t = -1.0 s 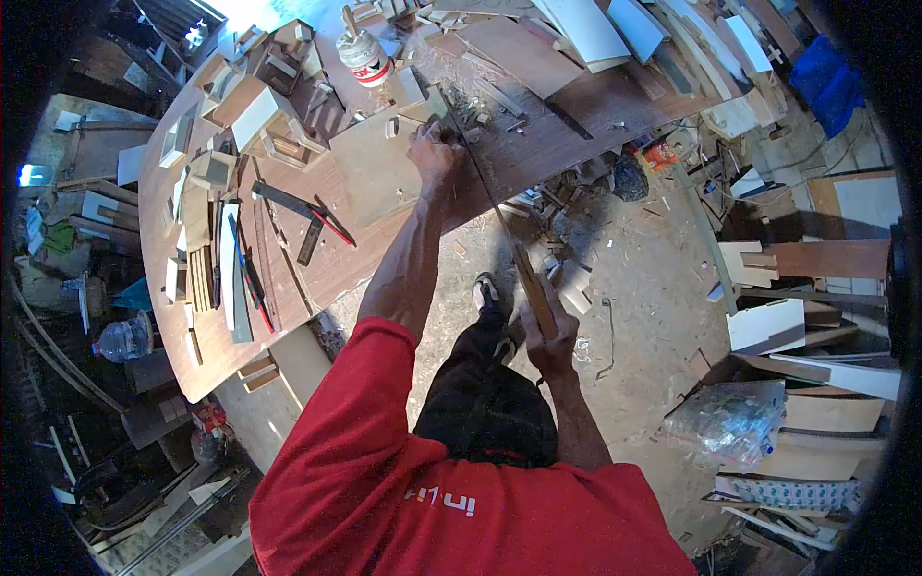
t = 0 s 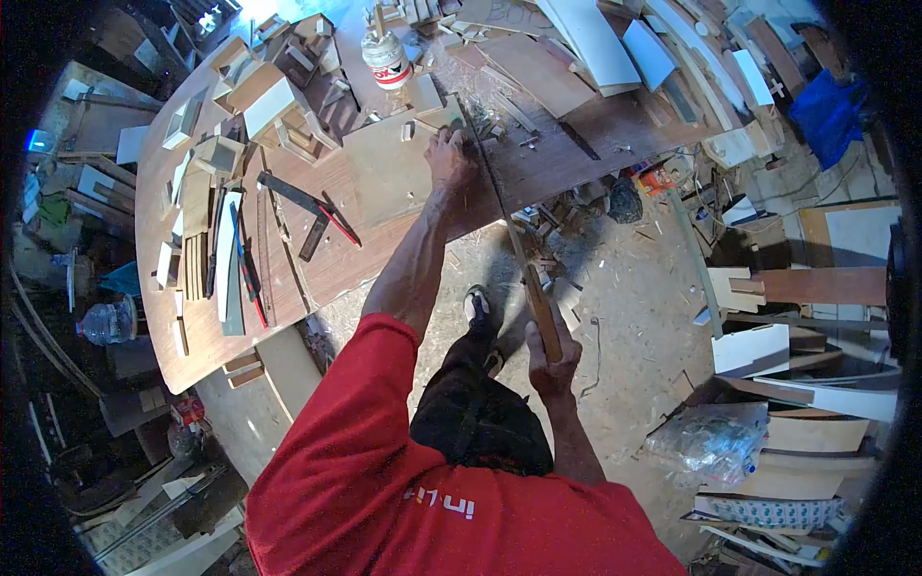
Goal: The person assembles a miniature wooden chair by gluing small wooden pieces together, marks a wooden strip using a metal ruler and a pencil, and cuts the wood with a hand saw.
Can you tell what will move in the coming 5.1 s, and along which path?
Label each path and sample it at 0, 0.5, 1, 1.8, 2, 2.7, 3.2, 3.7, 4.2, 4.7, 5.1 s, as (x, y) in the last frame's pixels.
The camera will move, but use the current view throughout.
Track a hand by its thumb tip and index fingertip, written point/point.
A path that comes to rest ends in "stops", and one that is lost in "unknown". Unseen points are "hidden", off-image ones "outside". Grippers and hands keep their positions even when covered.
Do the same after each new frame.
hand saw with wooden handle: (516, 245) (518, 250) (508, 234) (507, 229) (514, 253) (513, 238) (520, 258) (521, 251) (522, 243) (517, 226) (513, 217)
right hand: (532, 320)/(547, 294) (535, 324)/(551, 299) (524, 313)/(539, 288) (524, 306)/(541, 280) (530, 339)/(549, 313) (530, 317)/(545, 293) (538, 341)/(554, 315) (538, 333)/(553, 307) (540, 323)/(555, 297) (533, 314)/(548, 289) (526, 305)/(531, 286)

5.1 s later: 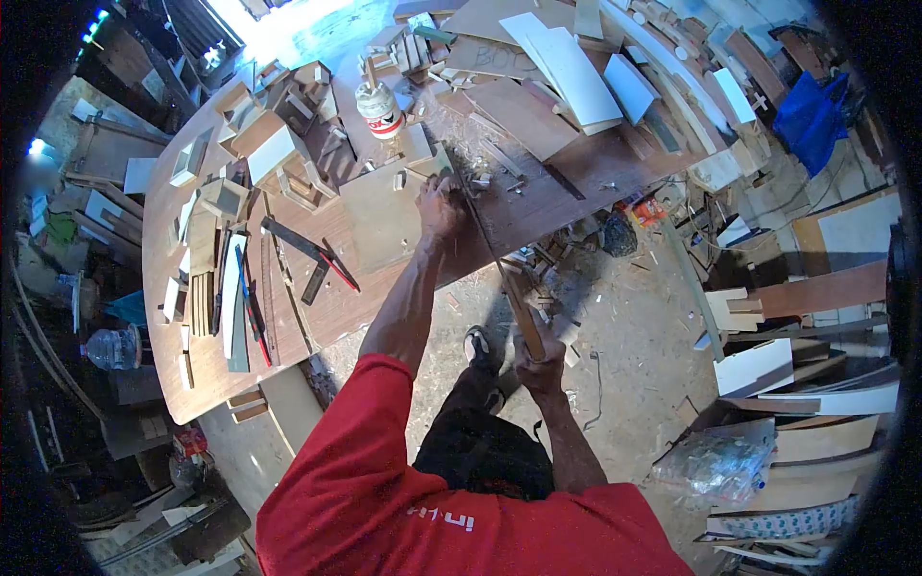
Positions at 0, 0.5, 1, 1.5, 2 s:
hand saw with wooden handle: (498, 262) (525, 221) (500, 152) (489, 143) (495, 133)
small cut wooden piece: hidden hidden hidden (437, 153) (455, 134)
left hand: (457, 196)/(450, 176) (448, 202)/(453, 184) (490, 183)/(487, 168) (447, 158)/(447, 152) (467, 137)/(462, 129)
right hand: (515, 345)/(520, 326) (535, 286)/(548, 259) (518, 217)/(529, 185) (486, 222)/(505, 177) (543, 97)/(557, 90)

